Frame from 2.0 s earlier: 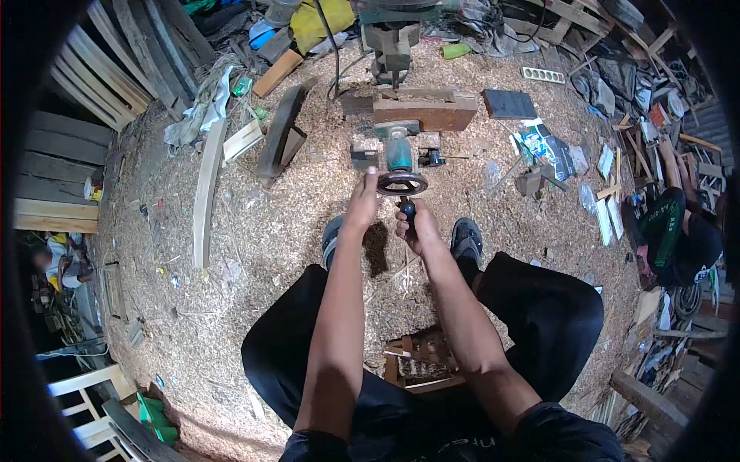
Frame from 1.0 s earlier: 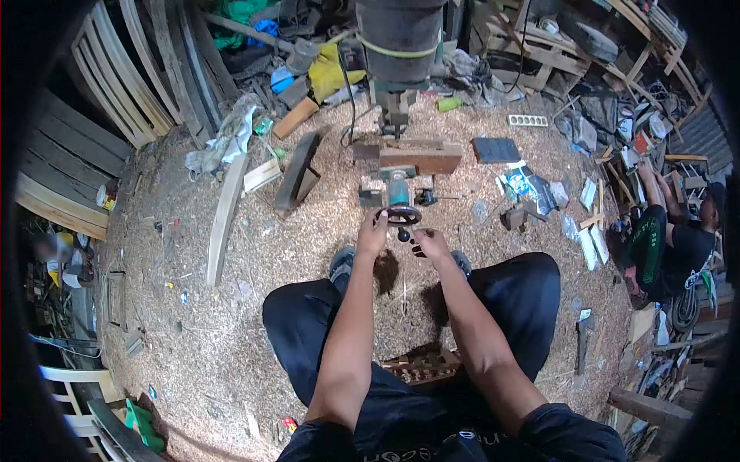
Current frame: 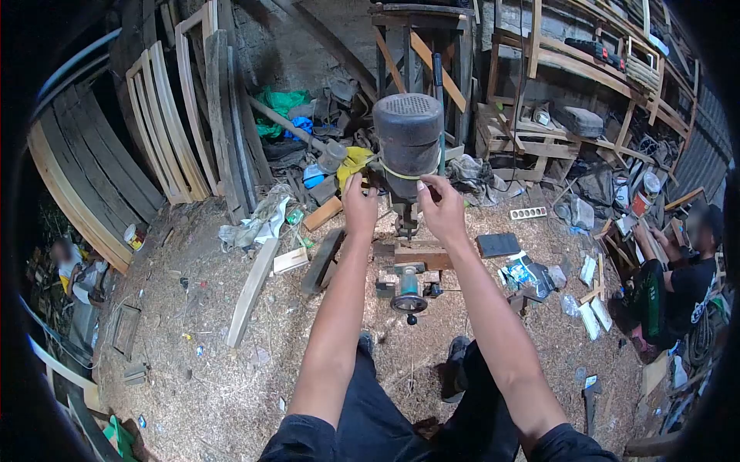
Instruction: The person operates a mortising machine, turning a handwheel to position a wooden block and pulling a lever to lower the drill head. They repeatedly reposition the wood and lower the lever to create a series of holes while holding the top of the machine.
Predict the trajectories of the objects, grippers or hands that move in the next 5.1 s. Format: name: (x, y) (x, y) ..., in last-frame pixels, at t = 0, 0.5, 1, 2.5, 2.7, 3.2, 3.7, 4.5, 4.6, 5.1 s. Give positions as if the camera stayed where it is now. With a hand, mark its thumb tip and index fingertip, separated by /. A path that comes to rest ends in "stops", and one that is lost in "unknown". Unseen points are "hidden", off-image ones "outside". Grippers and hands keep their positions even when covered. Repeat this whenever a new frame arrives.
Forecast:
long green feed lever with black grip: (438, 90) (438, 90) (438, 90) (453, 133) (454, 137) (460, 172) (456, 216) (449, 124) (450, 118) (445, 96)
mortising machine's gray motor head: (408, 141) (408, 141) (413, 142) (423, 154) (425, 156) (425, 159) (425, 166) (425, 152) (425, 152) (410, 148)
left hand: (372, 188)/(360, 172) (368, 183)/(360, 173) (390, 129)/(379, 116) (409, 107)/(404, 108) (409, 109)/(404, 109) (408, 112)/(405, 113) (408, 120)/(406, 120) (405, 98)/(404, 100) (404, 98)/(404, 100) (382, 123)/(374, 110)
right hand: (422, 186)/(423, 180) (416, 177)/(415, 173) (447, 130)/(451, 124) (464, 74)/(453, 83) (468, 82)/(456, 93) (479, 140)/(467, 157) (475, 242)/(470, 248) (451, 59)/(450, 62) (445, 64)/(445, 69) (442, 95)/(450, 88)

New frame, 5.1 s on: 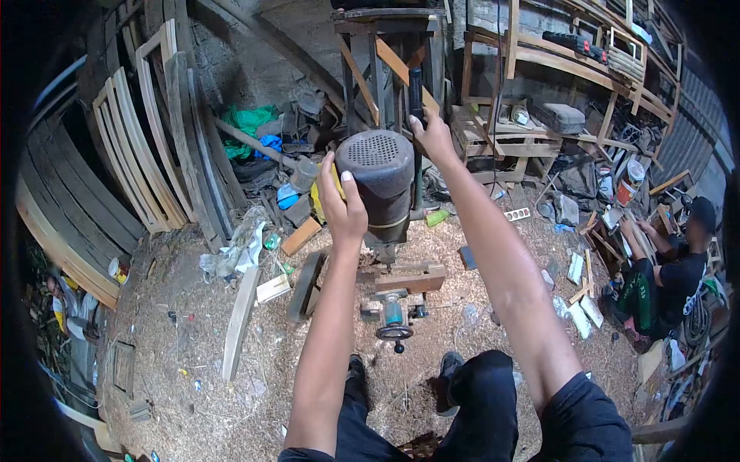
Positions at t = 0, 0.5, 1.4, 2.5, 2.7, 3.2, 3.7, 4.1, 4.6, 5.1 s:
long green feed lever with black grip: (416, 113) (420, 140) (420, 140) (416, 103) (416, 119) (430, 163) (440, 187) (441, 235) (437, 257) (437, 259)
mortising machine's gray motor head: (380, 182) (379, 185) (379, 185) (394, 180) (396, 183) (400, 189) (400, 194) (400, 200) (385, 202) (377, 208)
left hand: (344, 174)/(333, 156) (364, 306)/(367, 307) (383, 326)/(385, 323) (380, 143)/(366, 128) (372, 151)/(366, 136) (375, 160)/(372, 147) (374, 165)/(374, 152) (373, 171)/(375, 159) (381, 231)/(370, 198) (362, 290)/(352, 272)
right hand: (412, 119)/(422, 109) (414, 292)/(429, 281) (400, 337)/(411, 328) (400, 82)/(429, 70) (395, 71)/(413, 84) (445, 100)/(424, 121) (458, 154)/(439, 166) (467, 247)/(450, 250) (461, 299)/(450, 294) (465, 295)/(450, 293)

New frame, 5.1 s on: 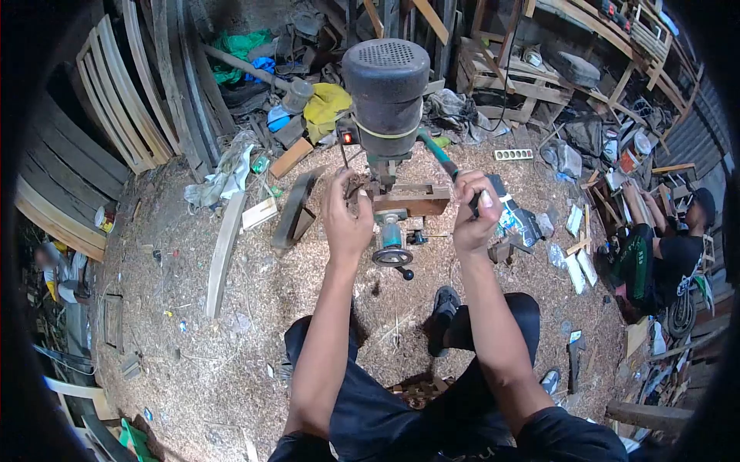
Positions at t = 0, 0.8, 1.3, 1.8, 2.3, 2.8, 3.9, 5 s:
long green feed lever with black grip: (450, 166) (443, 37) (434, 13) (432, 61) (432, 61) (432, 61) (427, 9) (447, 61)
mortising machine's gray motor head: (386, 97) (387, 80) (390, 81) (383, 81) (383, 81) (383, 81) (404, 85) (407, 92)
left hand: (361, 192)/(351, 170) (341, 62)/(327, 49) (351, 31)/(347, 24) (369, 224)/(367, 223) (380, 256)/(378, 248) (383, 255)/(382, 246) (386, 31)/(384, 15) (388, 42)/(391, 32)
right hand: (493, 199)/(469, 199) outside (427, 8)/(438, 9) (416, 231)/(436, 216) (402, 273)/(410, 247) (409, 274)/(405, 253) outside outside/(450, 4)

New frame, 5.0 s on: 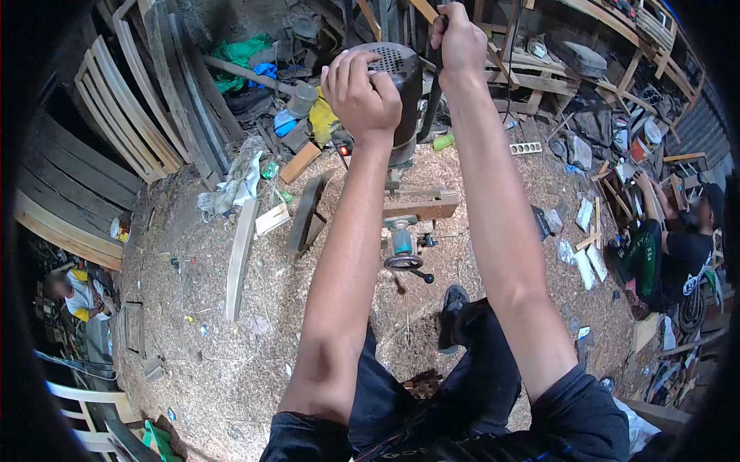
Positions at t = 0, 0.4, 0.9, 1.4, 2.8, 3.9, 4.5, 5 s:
long green feed lever with black grip: (438, 79) (439, 88) (447, 104) (444, 143) (443, 185) (427, 66) stops
mortising machine's gray motor head: (405, 104) (405, 103) (405, 97) (406, 107) (404, 111) (381, 100) stops
left hand: (373, 71)/(375, 59) (371, 71)/(374, 61) (373, 77)/(374, 65) (375, 82)/(377, 72) (378, 87)/(380, 80) (358, 217)/(351, 206) (401, 273)/(389, 254) (403, 272)/(392, 254)
right hand: (455, 4)/(437, 18) (459, 18)/(444, 29) (466, 55)/(453, 76) (476, 135)/(463, 152) (475, 240)/(459, 237) (440, 105)/(446, 92) (423, 270)/(428, 270) (428, 271)/(433, 275)

